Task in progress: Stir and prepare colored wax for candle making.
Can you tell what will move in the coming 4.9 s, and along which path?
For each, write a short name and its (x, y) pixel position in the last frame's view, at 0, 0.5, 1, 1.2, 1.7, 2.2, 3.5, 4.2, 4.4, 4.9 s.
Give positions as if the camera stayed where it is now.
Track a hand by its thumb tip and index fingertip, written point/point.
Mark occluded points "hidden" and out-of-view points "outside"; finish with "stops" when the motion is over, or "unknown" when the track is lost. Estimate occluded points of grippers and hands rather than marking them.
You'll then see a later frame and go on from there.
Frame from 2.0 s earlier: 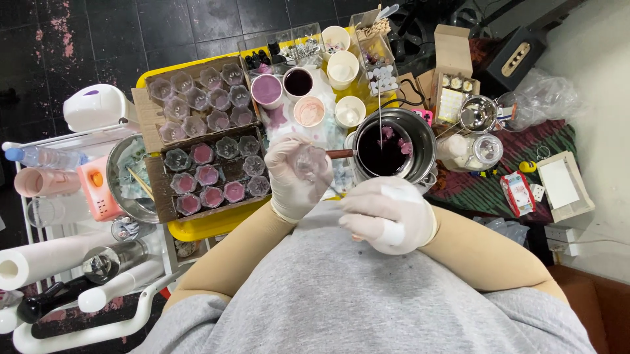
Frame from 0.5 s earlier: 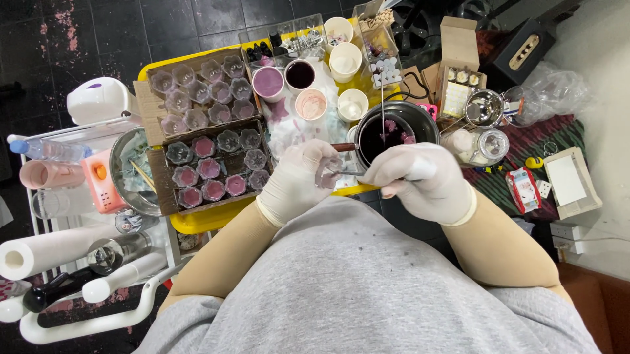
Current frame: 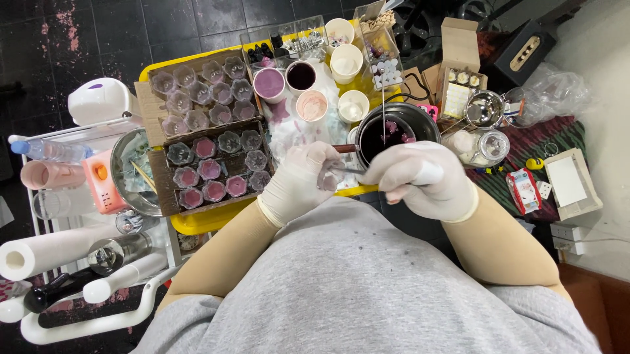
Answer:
thin metal spatula: (352, 171) (350, 171) (356, 179) (370, 177) (365, 176) (354, 186) (365, 184) (356, 182) (364, 188) (361, 188)
left hand: (333, 181)/(336, 157) (336, 181)/(337, 157) (336, 183)/(337, 158) (331, 180)/(337, 159) (349, 178)/(329, 148) (335, 175)/(336, 152) (339, 177)/(342, 154) (342, 179)/(348, 155) stops
right hand: (381, 190)/(387, 185) (368, 189)/(375, 182) (379, 197)/(387, 191) (407, 192)/(412, 183) (421, 199)/(416, 185) (372, 237)/(380, 220) (381, 218)/(391, 207) (375, 220)/(380, 207) (385, 229)/(392, 216) (379, 232)/(386, 216)

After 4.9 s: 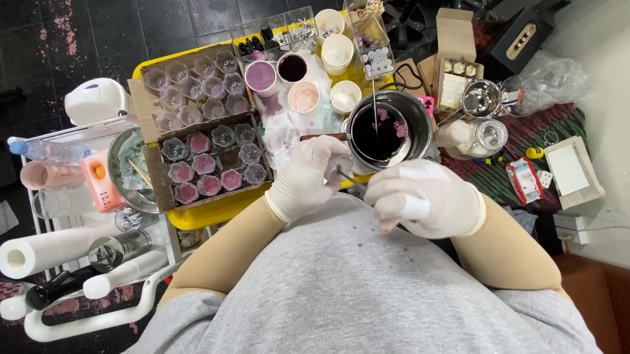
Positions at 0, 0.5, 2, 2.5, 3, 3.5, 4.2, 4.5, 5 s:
small clear faceted cup: (337, 169) (338, 168) (329, 159) (331, 158) (336, 159) (332, 159) (335, 158) (335, 158) (327, 160)
thin metal spatula: (355, 183) (356, 170) (361, 176) (359, 164) (357, 165) (360, 170) (356, 156) (363, 164) (361, 159)
left hand: (337, 174)/(345, 150) (336, 172)/(343, 148) (341, 155)/(328, 143) (339, 157)/(328, 140) (345, 160)/(332, 141) (340, 158)/(329, 142) (343, 156)/(331, 142) (338, 161)/(335, 138) (347, 160)/(327, 139)
right hand: (375, 226)/(381, 210) (382, 196)/(388, 191) (391, 217)/(401, 206) (387, 203)/(392, 192) (384, 188)/(387, 182) (395, 184)/(395, 180) (383, 180)/(389, 170) (385, 191)/(397, 180) (387, 177)/(391, 173)

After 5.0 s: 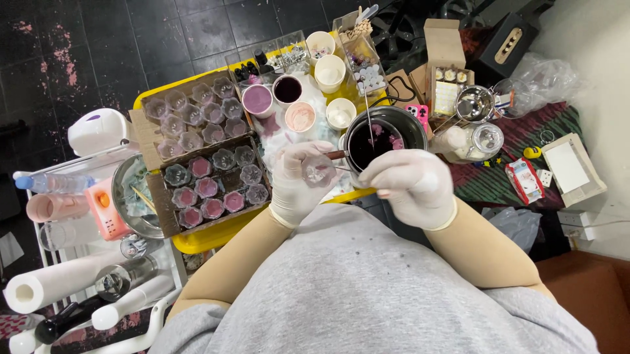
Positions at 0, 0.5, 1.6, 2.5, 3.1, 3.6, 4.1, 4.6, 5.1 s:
small clear faceted cup: (318, 171) (318, 169) (314, 169) (315, 169) (319, 173) (323, 172) (326, 168) stops
thin metal spatula: (348, 170) (348, 175) (343, 184) (342, 183) (339, 175) (342, 173) (350, 169) (379, 167) (390, 158)
right hand: (374, 186)/(377, 182) (378, 193)/(382, 193) (372, 196)/(374, 192) (384, 196)/(381, 191) (364, 189)/(371, 180) (367, 193)/(372, 183) (373, 182)/(376, 175) (418, 158)/(417, 149) (428, 137)/(425, 139)

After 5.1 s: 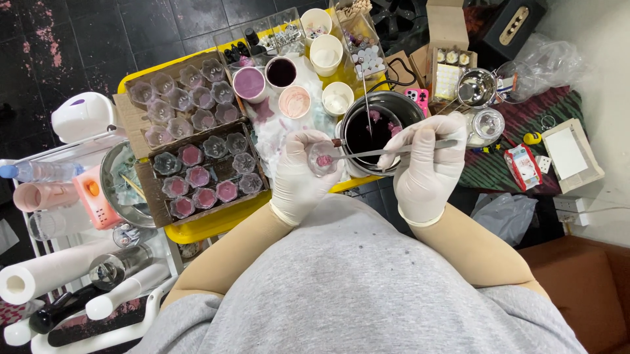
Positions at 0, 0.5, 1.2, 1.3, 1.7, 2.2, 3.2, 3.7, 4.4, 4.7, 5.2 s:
small clear faceted cup: (324, 158) (322, 159) (305, 161) stops
thin metal spatula: (386, 151) (408, 136) (424, 141) (424, 142) (427, 140) (434, 139) (422, 124) (416, 130) (388, 147) (395, 136) (403, 133)
left hand: (342, 166)/(319, 139) (340, 165)/(321, 141) (323, 169)/(304, 145) (322, 170)/(299, 127) (320, 167)/(300, 146) stops
right hand: (426, 130)/(422, 132) (470, 104)/(453, 104) (469, 132)/(467, 127) (469, 131)/(466, 127) (472, 129)/(469, 123) (478, 123)/(477, 118) (467, 118)/(463, 116) (447, 127)/(443, 122) (396, 147)/(395, 144) (407, 135)/(406, 134) (427, 131)/(423, 129)

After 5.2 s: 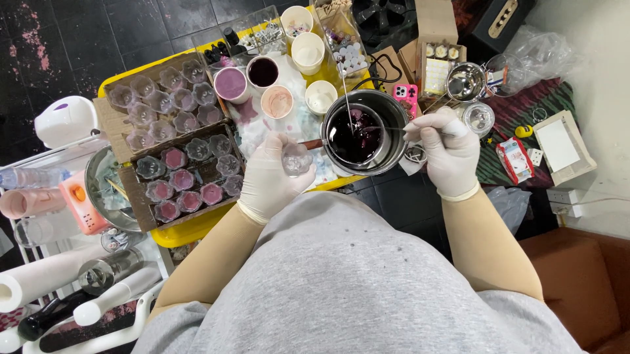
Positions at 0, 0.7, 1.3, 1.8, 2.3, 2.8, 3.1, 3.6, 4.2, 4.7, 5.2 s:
small clear faceted cup: (296, 159) (297, 159) (295, 160) (294, 160) (294, 160) (292, 159) (293, 160) (293, 167) (282, 178) (286, 179) (287, 172)
thin metal spatula: (396, 129) (396, 144) (408, 127) (409, 129) (411, 131) (433, 123) (439, 118) (400, 172) (291, 196) (316, 186) (336, 187)
left hand: (311, 166)/(292, 145) (311, 166)/(292, 144) (311, 166)/(292, 146) (309, 167)/(290, 146) (310, 167)/(290, 146) (309, 166)/(288, 145) (309, 165)/(289, 146) (324, 177)/(287, 150) (298, 172)/(279, 148) (302, 180)/(291, 153) (303, 182)/(289, 143)
right hand: (420, 127)/(416, 125) (409, 140)/(407, 141) (464, 110)/(455, 105) (455, 115)/(447, 110) (455, 116)/(449, 110) (481, 108)/(478, 101) (500, 106)/(489, 99) (494, 187)/(460, 175) (335, 241)/(326, 234) (400, 212)/(380, 195) (390, 193)/(373, 182)

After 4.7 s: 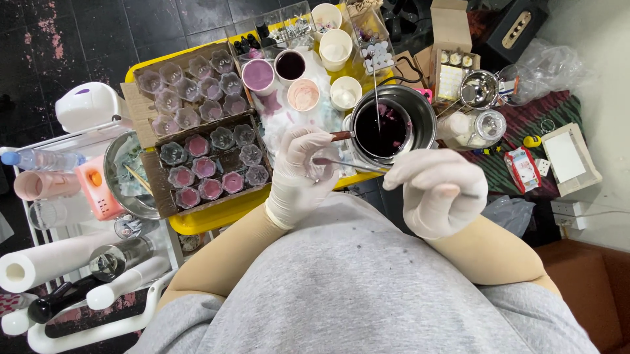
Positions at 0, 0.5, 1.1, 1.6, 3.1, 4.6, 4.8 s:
small clear faceted cup: (320, 165) (322, 158) (318, 154) (319, 150) (318, 157) (300, 160) (290, 159)
thin metal spatula: (362, 167) (381, 170) (394, 165) (366, 168) (341, 174) (323, 178) (320, 168)
left hand: (333, 168)/(328, 139) (336, 170)/(328, 128) (332, 169)/(324, 126) (336, 159)/(311, 108) (338, 154)/(321, 135) (319, 158)/(301, 137) (314, 167)/(294, 142)
right hand: (450, 192)/(427, 178) (439, 175)/(418, 166) (469, 163)/(439, 162) (388, 204)/(386, 194) (360, 215)/(353, 203) (354, 183)/(345, 183) (363, 191)/(351, 181)

